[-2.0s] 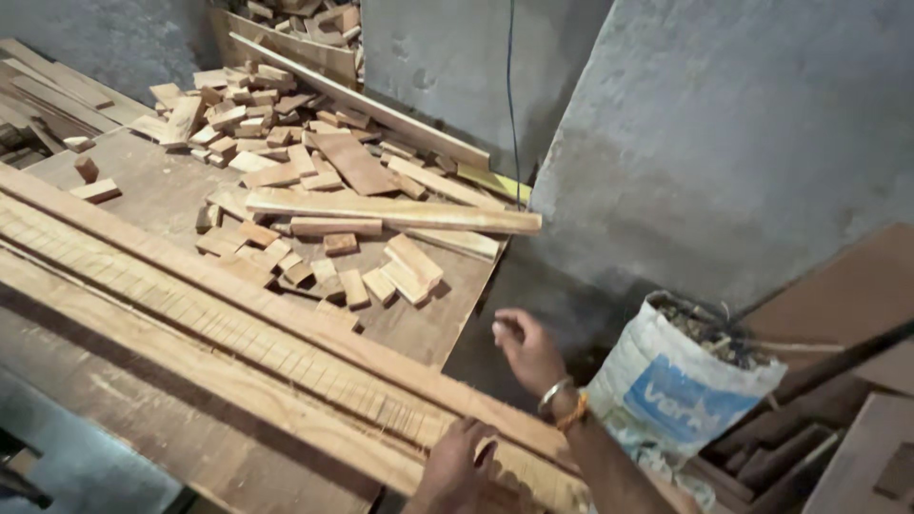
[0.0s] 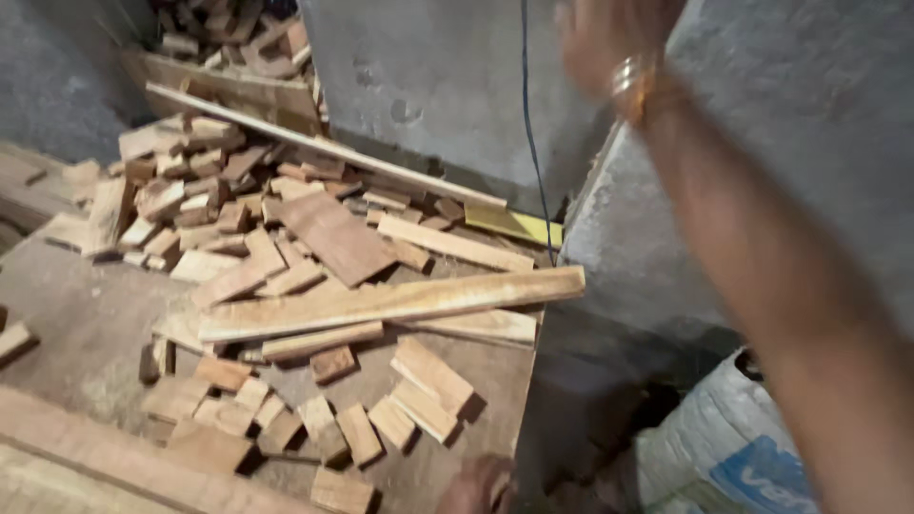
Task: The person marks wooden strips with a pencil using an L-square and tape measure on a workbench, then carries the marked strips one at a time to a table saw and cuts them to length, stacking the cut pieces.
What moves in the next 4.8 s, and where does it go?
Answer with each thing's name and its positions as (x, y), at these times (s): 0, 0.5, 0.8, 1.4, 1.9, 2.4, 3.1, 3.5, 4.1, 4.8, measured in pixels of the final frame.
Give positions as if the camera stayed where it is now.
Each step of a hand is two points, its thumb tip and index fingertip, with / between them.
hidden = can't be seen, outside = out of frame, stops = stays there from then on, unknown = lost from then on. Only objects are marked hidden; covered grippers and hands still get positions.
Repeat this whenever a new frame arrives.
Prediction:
left hand: (511, 485)/(509, 462) outside outside outside outside outside outside outside outside outside

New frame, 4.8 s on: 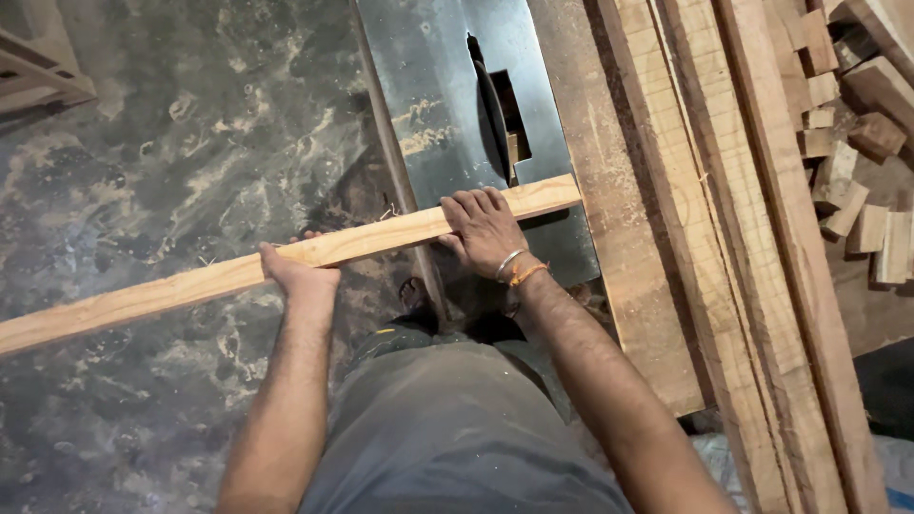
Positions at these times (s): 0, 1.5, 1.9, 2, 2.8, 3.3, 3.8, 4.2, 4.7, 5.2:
long pale wooden strip with wavy grain: (243, 271) (244, 259) (241, 252) (241, 252) (239, 239) (237, 230) (231, 222) (215, 225) (165, 289) (52, 417)
left hand: (253, 241)/(287, 239) (248, 230)/(283, 227) (245, 225)/(281, 222) (244, 224)/(280, 222) (241, 214)/(275, 214) (239, 208)/(274, 205) (236, 198)/(271, 197) (219, 194)/(255, 193) (181, 250)/(212, 252) (182, 330)/(205, 331)
right hand: (444, 239)/(447, 199) (435, 223)/(442, 184) (434, 219)/(440, 180) (434, 218)/(439, 178) (432, 206)/(437, 168) (430, 198)/(434, 157) (428, 190)/(431, 148) (420, 188)/(421, 144) (387, 242)/(382, 194) (390, 351)/(383, 319)

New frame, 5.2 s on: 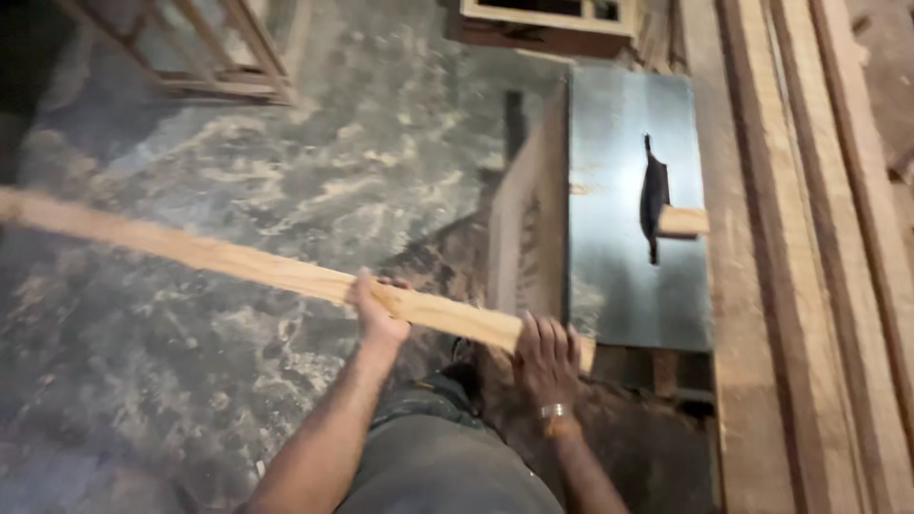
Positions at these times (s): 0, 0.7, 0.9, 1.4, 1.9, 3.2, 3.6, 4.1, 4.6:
long pale wooden strip with wavy grain: (278, 271) (149, 110) (154, 67) outside outside hidden hidden hidden hidden
left hand: (360, 262)/(370, 272) (250, 190)/(270, 193) (233, 169)/(250, 171) (143, 153)/(164, 149) (121, 114)/(141, 115) (420, 405)/(424, 409) (503, 428)/(501, 435) (598, 398)/(596, 406) (656, 373)/(652, 382)
right hand: (515, 347)/(526, 313) (334, 336)/(363, 318) (290, 295)/(320, 293) (177, 82)/(195, 105) outside (431, 427)/(434, 418) (524, 445)/(530, 441) (671, 342)/(673, 340) (690, 240)/(694, 212)

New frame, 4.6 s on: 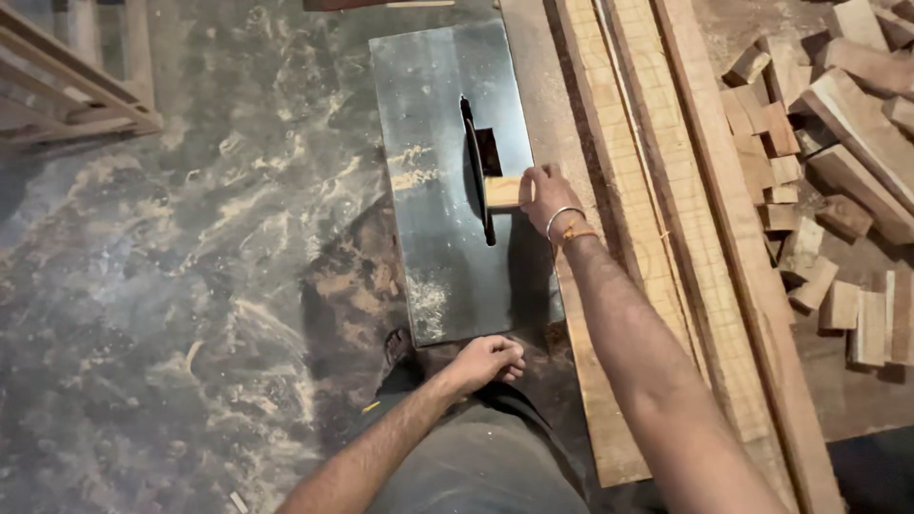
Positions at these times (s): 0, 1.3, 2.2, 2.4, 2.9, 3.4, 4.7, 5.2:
long wooden strip with saw marks: (678, 178) (628, 179) (281, 287) (259, 290) (244, 278) (254, 269) (255, 252) (255, 245)
left hand: (521, 348)/(523, 355) (673, 274)/(675, 292) (195, 260)/(227, 267) (154, 272)/(188, 277) (134, 274)/(170, 276) (134, 263)/(170, 267) (132, 251)/(166, 256) (133, 243)/(170, 244)
right hand: (530, 201)/(527, 170) (663, 406)/(709, 400) (401, 311)/(411, 263) (372, 301)/(384, 255) (363, 277)/(376, 239) (358, 268)/(375, 233) (359, 252)/(374, 216) (358, 246)/(372, 211)

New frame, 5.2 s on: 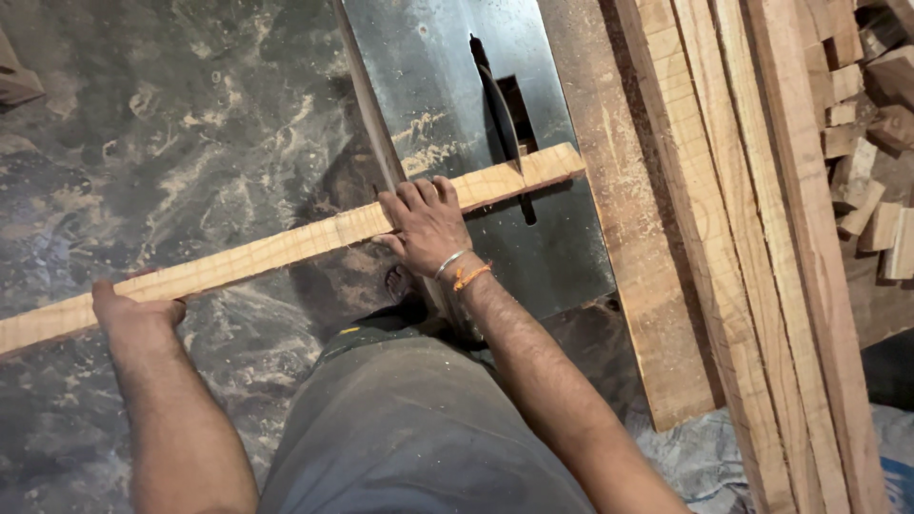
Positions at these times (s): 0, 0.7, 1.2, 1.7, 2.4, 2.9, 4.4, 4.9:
long wooden strip with saw marks: (250, 260) (238, 247) (193, 308) (158, 461) outside outside outside hidden
left hand: (87, 277)/(133, 266) (74, 265)/(126, 252) (65, 342)/(98, 320) (80, 453)/(104, 431) outside outside/(11, 214) outside (179, 501)/(194, 492)
right hand: (378, 241)/(385, 196) (372, 227)/(379, 177) (331, 266)/(303, 214) (348, 379)/(331, 341) (244, 319)/(281, 315) (45, 240)/(105, 244) (7, 314)/(9, 349) (236, 445)/(221, 456)

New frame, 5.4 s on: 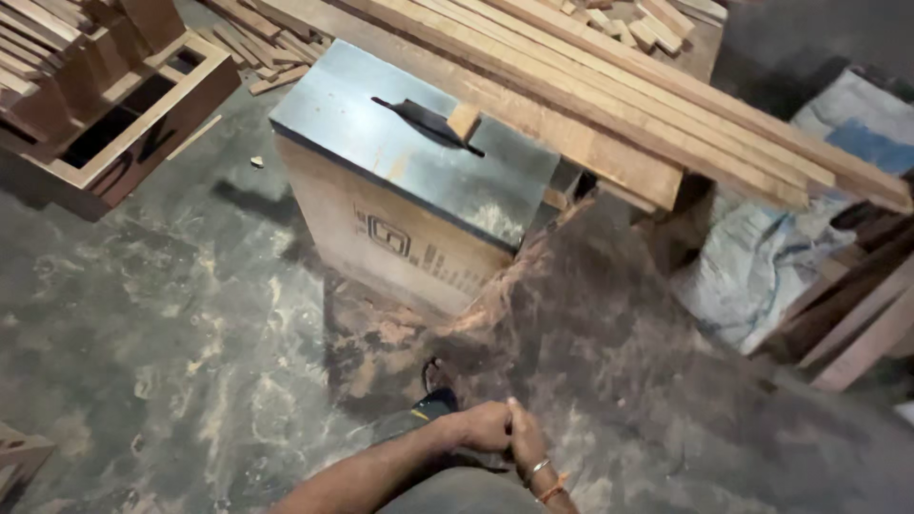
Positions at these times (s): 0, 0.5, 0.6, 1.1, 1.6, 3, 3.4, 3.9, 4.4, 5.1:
long pinkish wooden strip: (671, 79) (671, 79) (671, 79) (671, 79) (671, 79) (442, 146) (454, 256) (376, 324) (358, 312) (370, 312)
left hand: (515, 446)/(519, 435) (543, 297)/(540, 297) (542, 282)/(538, 284) (579, 217)/(572, 224) (591, 181)/(582, 185) (542, 168)/(538, 157) (404, 354)/(391, 340) (312, 465)/(302, 452) (291, 457)/(283, 442) (394, 336)/(368, 318)
right hand: (514, 398)/(503, 415) (543, 200)/(544, 193) (527, 168)/(527, 153) (469, 115)/(453, 109) (606, 76)/(623, 61) (583, 167)/(558, 143) (515, 205)/(486, 181) (445, 252)/(413, 224) (428, 241)/(405, 215) (441, 246)/(416, 220)

